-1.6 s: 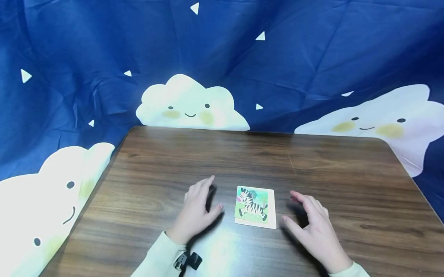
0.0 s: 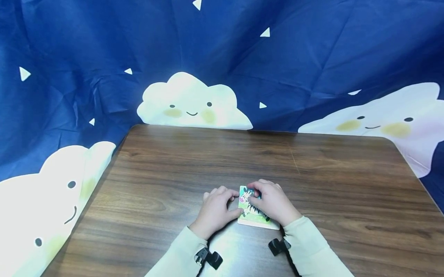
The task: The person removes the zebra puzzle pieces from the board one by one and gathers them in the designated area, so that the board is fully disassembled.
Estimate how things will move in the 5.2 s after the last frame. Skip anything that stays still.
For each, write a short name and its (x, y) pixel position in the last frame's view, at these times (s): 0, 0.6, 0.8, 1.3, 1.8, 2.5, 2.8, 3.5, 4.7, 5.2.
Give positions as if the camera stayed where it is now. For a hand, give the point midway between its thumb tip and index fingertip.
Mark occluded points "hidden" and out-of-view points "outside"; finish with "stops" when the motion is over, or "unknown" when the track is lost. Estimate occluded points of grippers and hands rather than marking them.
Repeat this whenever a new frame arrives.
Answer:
turquoise corner puzzle piece with zebra ear: (245, 191) (245, 191) (245, 191) (245, 192) (258, 186) (283, 179) (291, 176) (306, 170) (312, 164) (311, 165)
right hand: (253, 193) (255, 190) (255, 190) (255, 189) (267, 182) (292, 172) (300, 170) (316, 165) (321, 159) (321, 159)

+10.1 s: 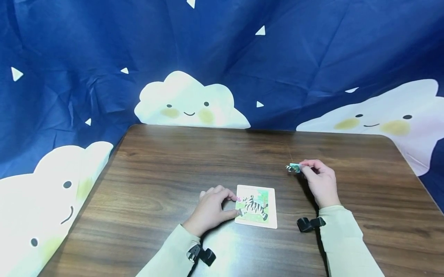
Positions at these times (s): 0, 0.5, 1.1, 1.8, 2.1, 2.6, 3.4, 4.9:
teal edge puzzle piece with zebra mane: (294, 167) (308, 165) (327, 165) (331, 164) stops
right hand: (306, 165) (320, 163) (338, 162) (339, 160) (339, 160) (345, 159) (326, 168) (270, 196)

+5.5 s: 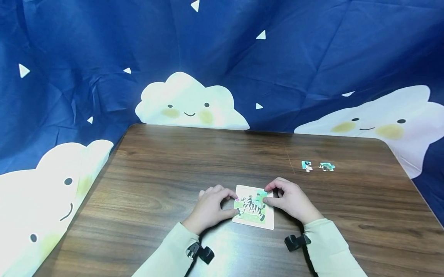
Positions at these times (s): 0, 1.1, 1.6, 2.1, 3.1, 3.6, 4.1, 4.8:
green corner puzzle piece: (262, 195) (271, 190) (296, 182) (309, 177) (339, 170) (345, 167) stops
right hand: (269, 195) (280, 186) (304, 176) (316, 172) (347, 165) (353, 163) stops

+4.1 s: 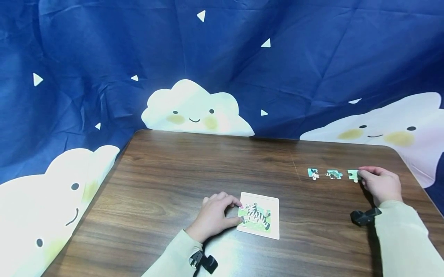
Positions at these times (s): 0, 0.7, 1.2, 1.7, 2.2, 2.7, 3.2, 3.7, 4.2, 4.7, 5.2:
puzzle piece with pink zebra nose: (245, 209) (245, 209) (245, 209) (245, 209) (245, 209) (245, 209) (244, 208) (253, 200) (269, 193) (292, 188) (310, 188)
right hand: (361, 170) (364, 171) (357, 175) (288, 179) (254, 208) (254, 207) (255, 206) (264, 198) (279, 190) (302, 186) (318, 184)

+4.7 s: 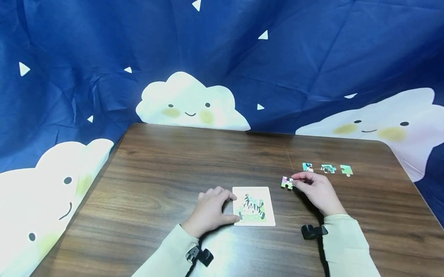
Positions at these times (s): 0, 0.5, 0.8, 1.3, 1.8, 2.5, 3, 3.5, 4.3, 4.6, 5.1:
puzzle piece with pink zebra nose: (287, 182) (305, 182) (311, 183) stops
black and white striped puzzle piece: (249, 205) (249, 205) (249, 205) (249, 205) (249, 205) (249, 205) (250, 202) (253, 197) (287, 191) (300, 188) (317, 186)
right hand: (297, 180) (313, 178) (319, 178) (319, 177) (306, 176) (258, 201) (256, 203) (260, 197) (295, 191) (308, 188) (326, 185)

